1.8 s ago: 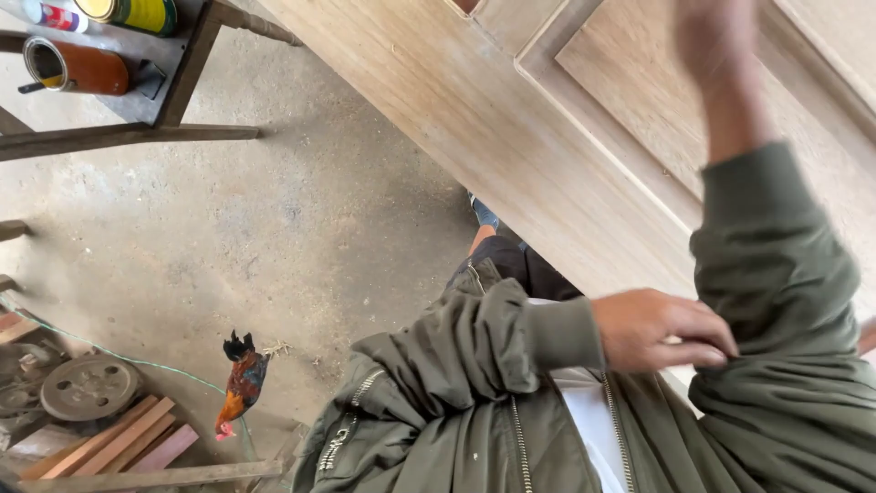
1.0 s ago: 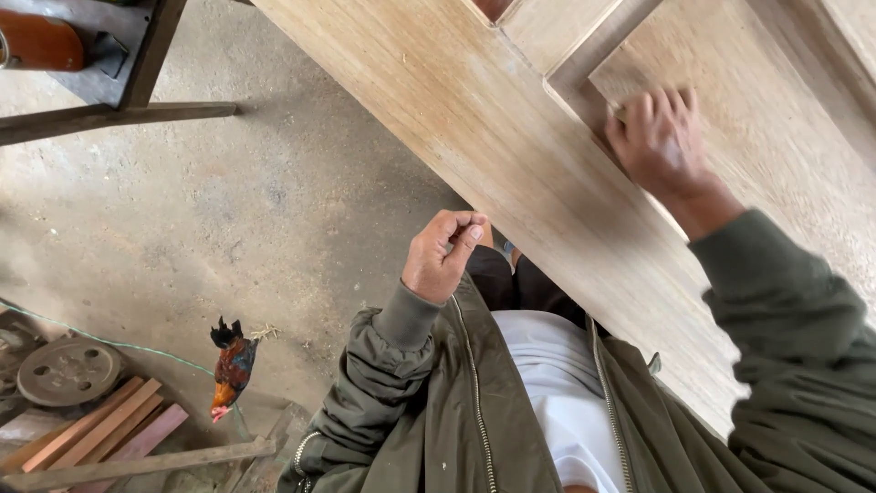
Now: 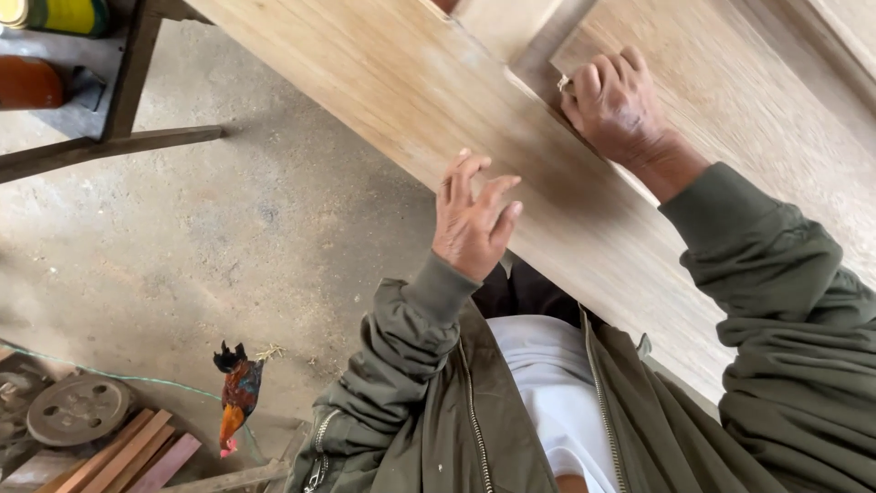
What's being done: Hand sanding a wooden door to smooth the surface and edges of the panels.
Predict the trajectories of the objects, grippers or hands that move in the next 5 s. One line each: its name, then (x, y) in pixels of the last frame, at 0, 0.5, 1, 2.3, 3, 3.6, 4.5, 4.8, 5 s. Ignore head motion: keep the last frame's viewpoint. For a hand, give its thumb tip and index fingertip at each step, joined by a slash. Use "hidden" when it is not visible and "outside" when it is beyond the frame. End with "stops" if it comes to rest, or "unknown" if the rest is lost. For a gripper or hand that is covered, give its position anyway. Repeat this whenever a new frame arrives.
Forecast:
small folded piece of sandpaper: (564, 84) (792, 292) (730, 232) (740, 251) (659, 167) (571, 75) (713, 211) (571, 69) (576, 65)
left hand: (517, 203)/(515, 180) (569, 199)/(545, 171) (569, 191)/(539, 172) (538, 155)/(492, 121) (543, 152)/(498, 137) (538, 147)/(493, 132) (587, 147)/(543, 100) stops
right hand: (573, 79)/(583, 91) (794, 282)/(809, 300) (728, 223)/(739, 236) (786, 272)/(747, 259) (647, 172)/(633, 147) (595, 107)/(569, 82) (716, 245)/(718, 217) (608, 92)/(580, 63) (638, 131)/(609, 103)

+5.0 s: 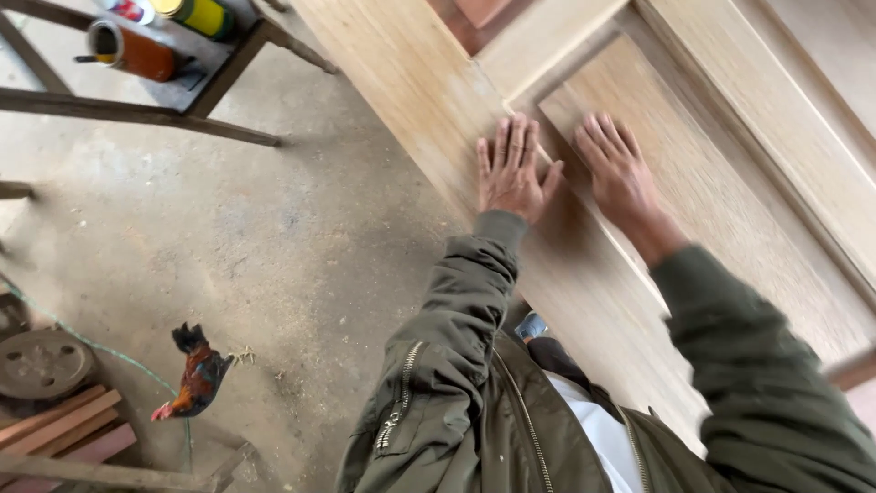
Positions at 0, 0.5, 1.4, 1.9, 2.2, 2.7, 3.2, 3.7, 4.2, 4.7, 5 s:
small folded piece of sandpaper: (557, 100) (569, 99) (579, 75) (585, 61) (671, 177) (648, 117) (628, 58) (624, 47) (607, 54) (755, 234) (595, 51)
left hand: (561, 160)/(531, 118) (561, 162)/(535, 123) (559, 156)/(538, 111) (560, 152)/(538, 105) (561, 152)/(540, 106) (558, 152)/(539, 102) (563, 145)/(543, 98) (558, 152)/(539, 103) (562, 148)/(543, 99) (566, 141)/(541, 97) (563, 151)/(542, 97)
right hand: (599, 161)/(578, 133) (570, 150)/(572, 106) (635, 188)/(620, 153) (594, 94)/(586, 55) (683, 207)/(670, 176) (653, 162)/(644, 119) (650, 101)/(626, 57) (632, 87)/(616, 58) (614, 89)/(611, 47) (759, 270)/(755, 237) (611, 82)/(595, 44)

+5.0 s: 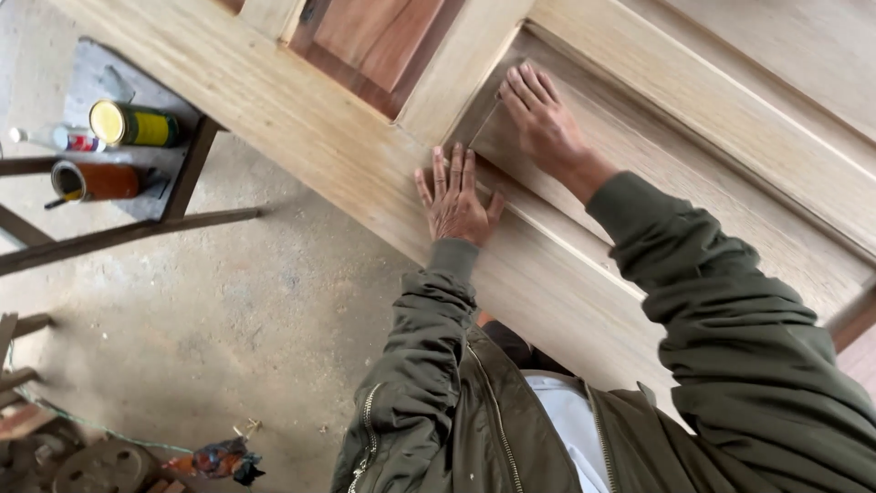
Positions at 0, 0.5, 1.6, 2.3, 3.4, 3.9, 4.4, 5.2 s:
small folded piece of sandpaper: (504, 90) hidden hidden hidden hidden hidden (483, 141) (487, 129)
left hand: (503, 191)/(467, 148) (499, 190)/(467, 150) (498, 189)/(466, 151) (472, 180)/(454, 147) (468, 181)/(448, 148) (467, 179)/(450, 150) (468, 177)/(453, 146) (479, 176)/(468, 141)
right hand: (529, 113)/(501, 84) (547, 146)/(525, 125) (499, 156)/(486, 137) (485, 169)/(471, 141) (555, 232)/(545, 219) (606, 269)/(591, 249) (492, 178)/(481, 163) (478, 168)/(472, 144)

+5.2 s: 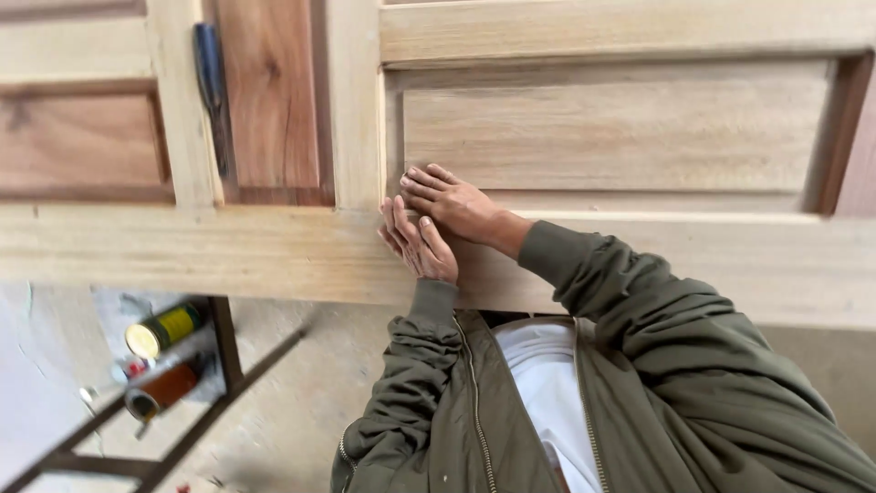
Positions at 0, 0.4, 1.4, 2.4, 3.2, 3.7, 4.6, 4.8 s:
small folded piece of sandpaper: (408, 179) (720, 200) hidden hidden hidden hidden hidden hidden
left hand: (424, 220)/(398, 200) (387, 180)/(376, 153) (398, 180)/(389, 153) (397, 169)/(389, 142) (394, 168)/(387, 142) (395, 174)/(377, 145) stops
right hand: (421, 213)/(404, 197) (750, 231)/(717, 198) (717, 189)/(711, 165) (619, 200)/(618, 162) (743, 169)/(738, 149) (639, 173)/(641, 141) (788, 140)/(790, 119) (631, 149)/(625, 121)

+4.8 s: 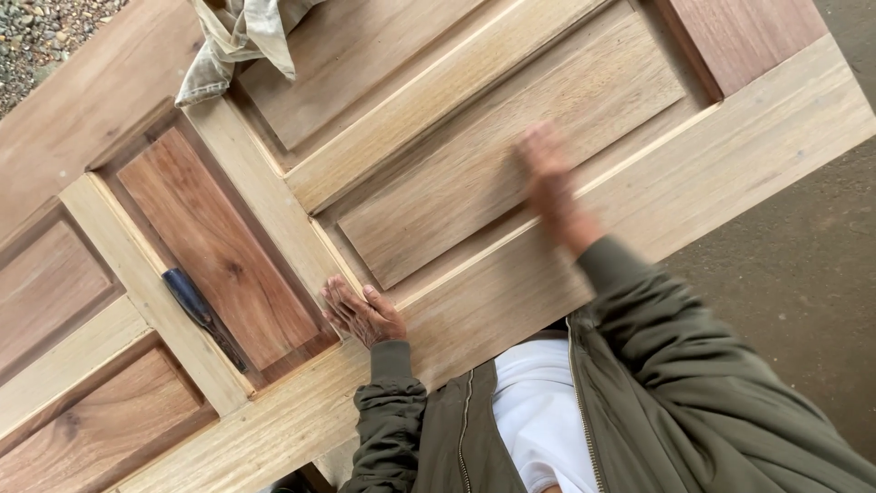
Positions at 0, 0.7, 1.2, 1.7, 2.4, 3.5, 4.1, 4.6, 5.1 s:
right hand: (535, 154)/(515, 138) (513, 168)/(498, 149) (518, 128)/(499, 108) (628, 27)/(618, 11) (541, 108)/(528, 91) (562, 119)/(547, 103) (561, 150)/(545, 129) (675, 113)/(664, 88) (667, 117)/(658, 97)

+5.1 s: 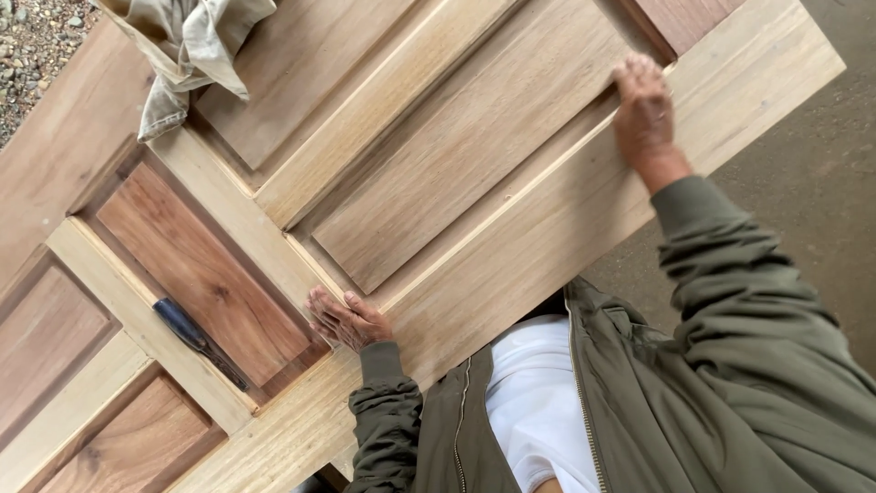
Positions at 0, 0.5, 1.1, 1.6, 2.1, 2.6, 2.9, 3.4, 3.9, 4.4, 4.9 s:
left hand: (349, 296)/(319, 289) (348, 296)/(316, 290) (351, 299)/(319, 292) (348, 297)/(316, 290) (344, 287)/(315, 283) (355, 273)/(328, 267) (361, 264)/(332, 258) (359, 272)/(328, 263) (411, 228)/(361, 216) stops
right hand: (627, 88)/(615, 69) (583, 76)/(570, 77) (472, 122)/(451, 105) (455, 149)/(436, 135) (479, 139)/(456, 118) (561, 83)/(536, 63) (595, 30)/(581, 2) (589, 3)/outside (591, 59)/(579, 15) (599, 94)/(582, 66) (592, 107)/(593, 72)

